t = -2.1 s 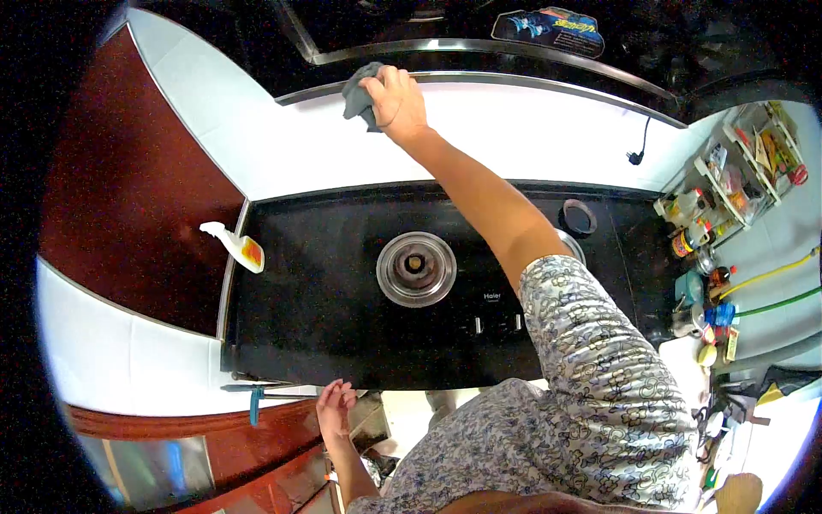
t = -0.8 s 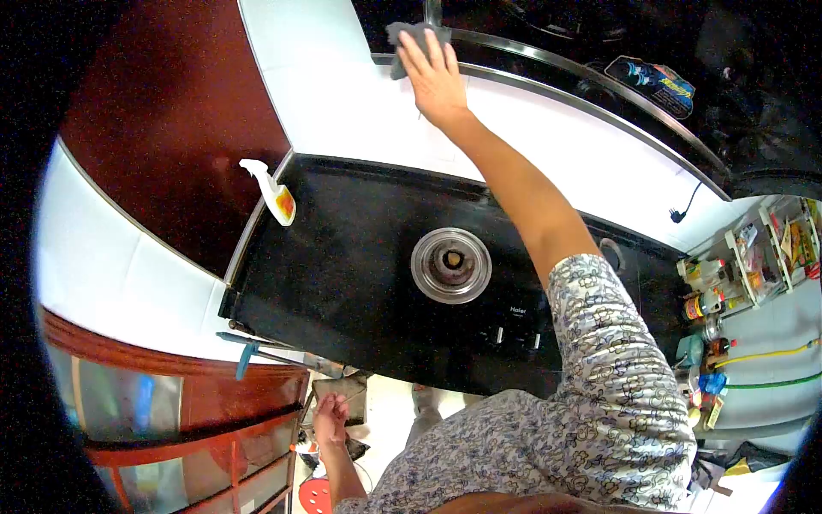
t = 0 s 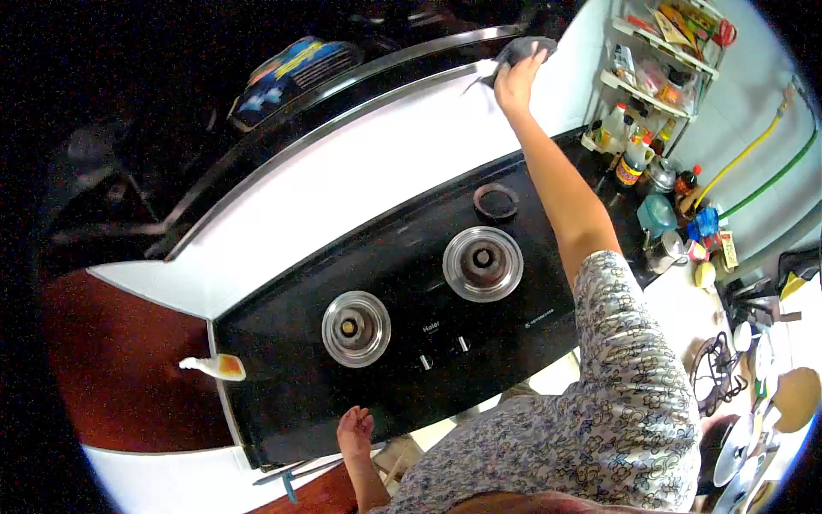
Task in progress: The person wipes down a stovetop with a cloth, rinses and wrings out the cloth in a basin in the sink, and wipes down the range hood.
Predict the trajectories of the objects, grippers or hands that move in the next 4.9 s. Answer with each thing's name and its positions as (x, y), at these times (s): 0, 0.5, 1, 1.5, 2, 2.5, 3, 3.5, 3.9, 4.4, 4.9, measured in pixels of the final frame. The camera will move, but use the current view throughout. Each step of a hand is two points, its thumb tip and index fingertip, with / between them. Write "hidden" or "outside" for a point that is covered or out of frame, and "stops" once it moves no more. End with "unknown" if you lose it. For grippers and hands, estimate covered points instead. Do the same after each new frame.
dark gray cloth: (521, 57) (461, 68) (556, 30) (527, 64) outside outside outside hidden hidden outside outside
left hand: (351, 412)/(356, 409) (378, 381)/(383, 377) (370, 443)/(376, 440) (387, 399)/(390, 395) (379, 390)/(387, 386) (390, 385)/(395, 385) (399, 387)/(411, 388) (410, 387)/(420, 384) (408, 368)/(402, 362) (408, 376)/(419, 373) (411, 362)/(421, 358)
right hand: (505, 64)/(525, 43) (448, 63)/(485, 62) (552, 22)/(572, 31) (528, 57)/(542, 61) outside outside (634, 1)/outside unknown

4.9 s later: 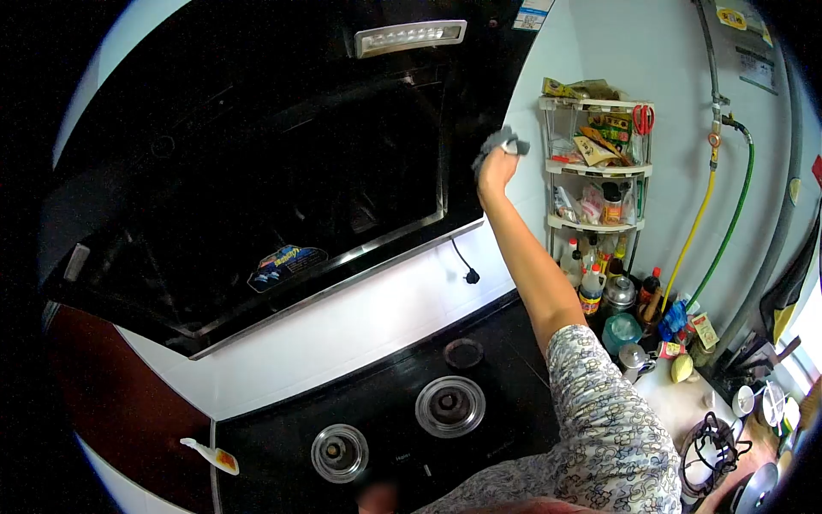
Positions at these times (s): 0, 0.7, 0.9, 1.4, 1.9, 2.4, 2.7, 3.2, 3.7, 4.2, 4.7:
dark gray cloth: (500, 146) (401, 73) (463, 11) outside outside (102, 139) outside (86, 142) hidden hidden (75, 313)
left hand: (377, 478)/(386, 476) (374, 467)/(383, 463) (371, 472)/(380, 468) (371, 474)/(377, 472) (375, 474)/(382, 473) (351, 484)/(354, 480) (333, 494)/(337, 489) (310, 490)/(318, 490) (274, 506)/(282, 508) (289, 511)/(296, 513) outside
right hand: (500, 123)/(499, 126) (413, 76)/(420, 26) (457, 7)/outside outside outside unknown

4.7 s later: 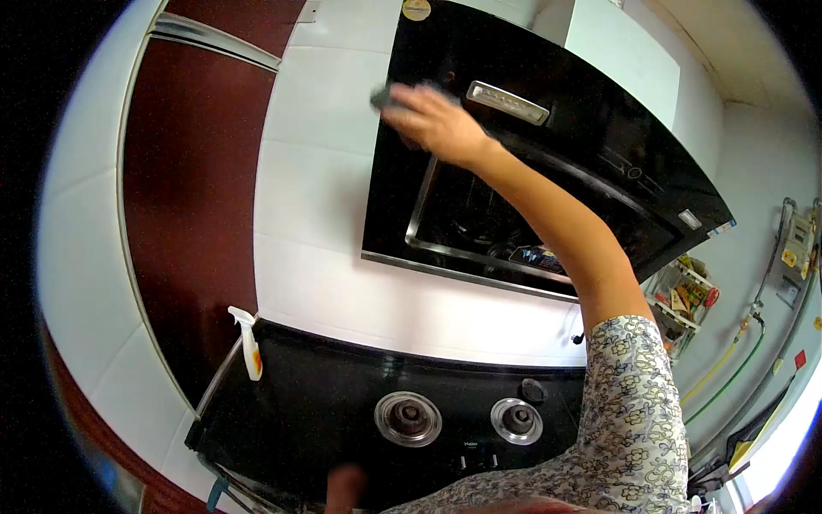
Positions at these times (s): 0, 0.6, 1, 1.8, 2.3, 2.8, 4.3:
dark gray cloth: (408, 100) (406, 152) (620, 128) (638, 207) (591, 142) (591, 164) (686, 206)
left hand: (359, 472)/(364, 479) (356, 470)/(361, 471) (344, 469)/(351, 470) (330, 484)/(336, 488) (357, 472)/(363, 476) (390, 466)/(394, 468) (418, 470)/(421, 471)
right hand: (414, 128)/(390, 110) (420, 181)/(400, 175) (602, 154)/(606, 126) (625, 189)/(641, 190) (586, 169)/(585, 149) (588, 195)/(584, 174) (703, 198)/(721, 185)

